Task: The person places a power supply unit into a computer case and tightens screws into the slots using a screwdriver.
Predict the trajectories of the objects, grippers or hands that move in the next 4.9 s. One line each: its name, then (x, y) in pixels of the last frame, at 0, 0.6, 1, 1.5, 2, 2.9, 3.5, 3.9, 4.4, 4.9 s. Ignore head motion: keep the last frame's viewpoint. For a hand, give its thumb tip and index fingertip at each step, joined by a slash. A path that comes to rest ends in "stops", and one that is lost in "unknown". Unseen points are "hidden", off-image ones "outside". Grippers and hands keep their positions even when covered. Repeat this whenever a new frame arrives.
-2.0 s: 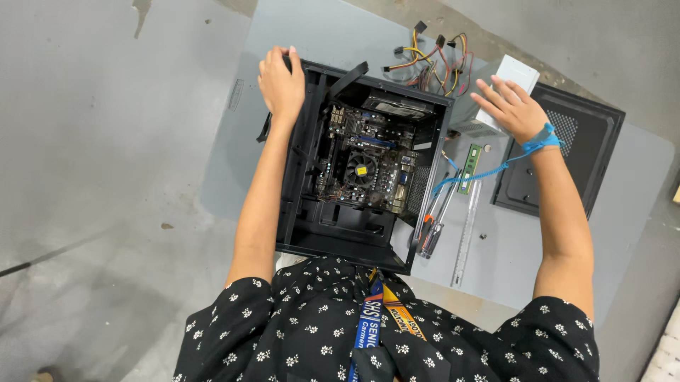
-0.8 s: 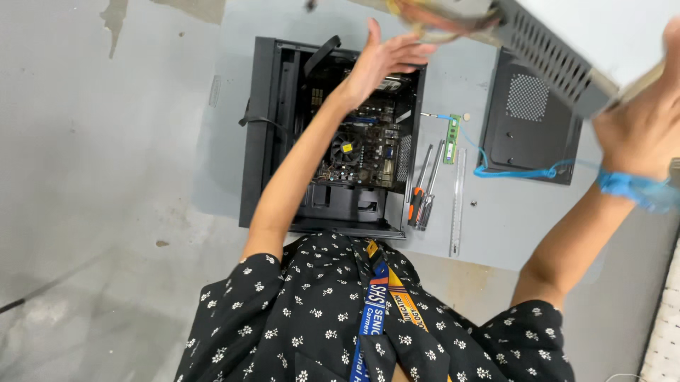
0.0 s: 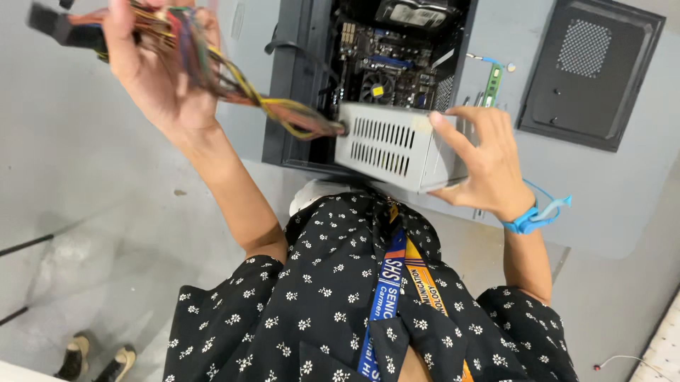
silver power supply unit with cables: (402, 149) (387, 120) (389, 128) (387, 135) (388, 137) (383, 144) (379, 148) (377, 145) (388, 152) (387, 150)
left hand: (124, 2)/(132, 9) (388, 70)/(365, 55) (377, 94)/(365, 62) (377, 101)/(367, 75) (368, 96)/(356, 72) (367, 87)/(347, 87) (359, 56)/(348, 72) (363, 49)/(347, 64) (372, 139)/(343, 141) (372, 136)/(345, 144)
right hand: (417, 179)/(438, 113) (386, 146)/(385, 95) (383, 155)/(377, 102) (381, 164)/(367, 111) (399, 166)/(365, 112) (399, 171)/(365, 119) (395, 173)/(361, 125) (392, 173)/(354, 126) (476, 124)/(460, 121) (433, 136)/(418, 139)

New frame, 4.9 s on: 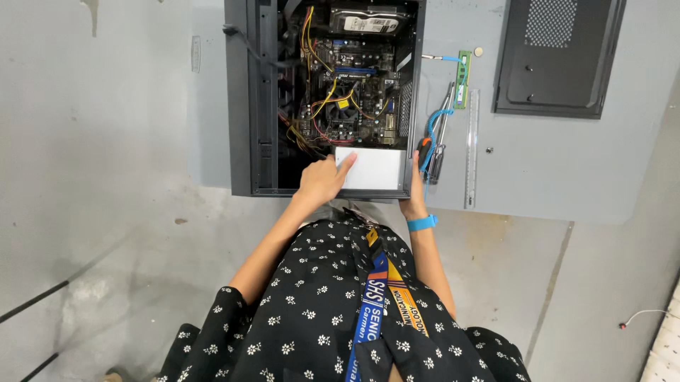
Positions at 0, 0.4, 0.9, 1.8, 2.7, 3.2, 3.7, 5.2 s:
silver power supply unit with cables: (370, 169) (348, 169) (334, 177) (317, 187) (301, 183) (291, 190) stops
orange and black screwdriver: (426, 143) (426, 143) (403, 140) (459, 181) (476, 182) (449, 171) (387, 193) (386, 202)
small metal screw: hidden hidden hidden hidden (448, 139) (411, 109) (355, 130) (345, 138)
left hand: (354, 157)/(331, 164) (333, 158)/(317, 171) (321, 167)/(301, 179) (303, 173)/(288, 185) (287, 171)/(268, 183) (311, 135)/(312, 124) (353, 134)/(355, 125) (339, 132)/(348, 134)
right hand: (415, 150)/(403, 150) (398, 143)/(399, 135) (387, 164)/(401, 146) (442, 197)/(438, 190) (456, 192)/(454, 192) (451, 183)/(445, 181) (422, 196)/(415, 191) (419, 203)/(428, 190)

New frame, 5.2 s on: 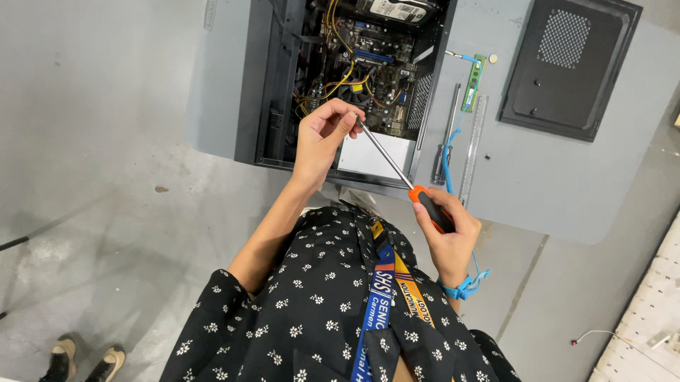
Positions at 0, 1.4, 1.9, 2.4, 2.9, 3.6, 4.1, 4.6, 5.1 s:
silver power supply unit with cables: (374, 155) (334, 159) (326, 159) stops
orange and black screwdriver: (414, 191) (401, 162) (394, 168) (389, 168) (390, 168) (388, 170) (388, 171) (395, 169) (397, 168)
small metal screw: (358, 119) (408, 93) (423, 99) (408, 97) (408, 93) (406, 95) (407, 98) (424, 99) (421, 97)
left hand: (355, 111)/(362, 116) (320, 135)/(297, 126) (315, 139)/(291, 135) (320, 141)/(294, 133) (322, 145)/(295, 136) (323, 145)/(297, 133) (323, 147)/(295, 135) (326, 142)/(298, 134) (325, 141)/(297, 133)
right hand: (415, 203)/(427, 192) (386, 172)/(391, 166) (379, 180)/(386, 168) (374, 183)/(378, 178) (375, 182)/(377, 176) (373, 183)/(378, 179) (372, 187)/(376, 183) (375, 182)/(380, 177) (379, 183)/(383, 179)

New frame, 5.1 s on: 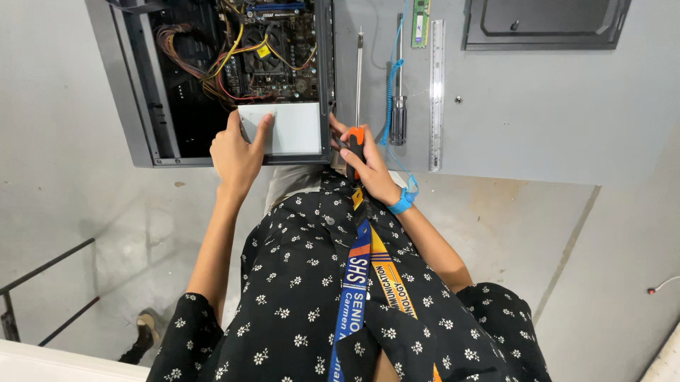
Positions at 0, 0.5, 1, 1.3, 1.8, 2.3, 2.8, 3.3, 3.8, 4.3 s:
orange and black screwdriver: (357, 127) (359, 127) (357, 128) (359, 128) (379, 122) (412, 120) (389, 130) (347, 154) stops
small metal screw: (360, 31) (362, 31) (361, 32) (365, 30) (366, 31) (339, 109) (346, 93) (300, 123) (292, 125) (291, 131)
left hand: (271, 117)/(241, 115) (273, 120)/(242, 116) (273, 120)/(243, 116) (274, 121)/(244, 117) (274, 121)/(245, 116) (271, 120)/(247, 115) (270, 121)/(248, 102) (269, 120)/(252, 106) stops
right hand: (341, 151)/(345, 144) (344, 149)/(347, 142) (344, 149)/(347, 143) (348, 150)/(351, 144) (364, 138)/(367, 131) (422, 124)/(416, 119) (385, 140)/(384, 134) (344, 166)/(343, 155) stops

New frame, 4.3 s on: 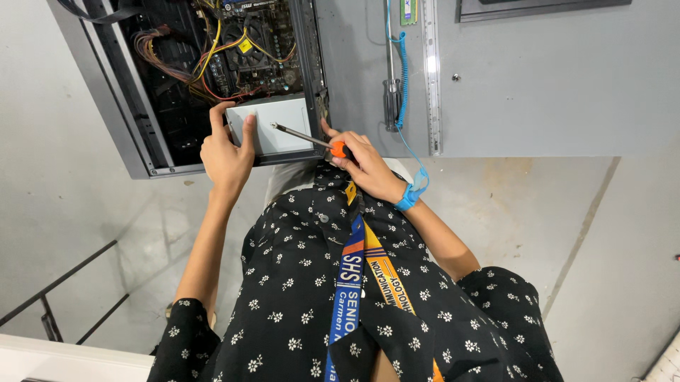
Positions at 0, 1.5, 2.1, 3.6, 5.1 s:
orange and black screwdriver: (331, 146) (407, 94) (407, 93) (398, 69) (396, 73)
small metal screw: (274, 125) (327, 99) (327, 100) (317, 95) (317, 95)
right hand: (332, 158)/(330, 149) (400, 95)/(412, 91) (399, 95)/(413, 91) (451, 32)/(457, 48) (449, 40)/(450, 51)

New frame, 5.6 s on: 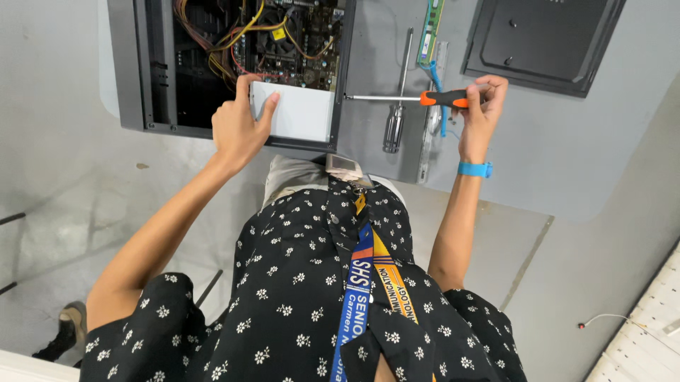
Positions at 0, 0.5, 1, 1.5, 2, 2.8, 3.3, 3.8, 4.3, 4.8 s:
right hand: (476, 82)/(479, 85) (483, 84)/(490, 83) (476, 96)/(478, 98) (476, 91)/(473, 97) (479, 81)/(472, 93) (469, 105)/(479, 90) (461, 103)/(471, 91) (451, 117)/(460, 102) (463, 101)/(471, 89) (465, 98)/(468, 88)

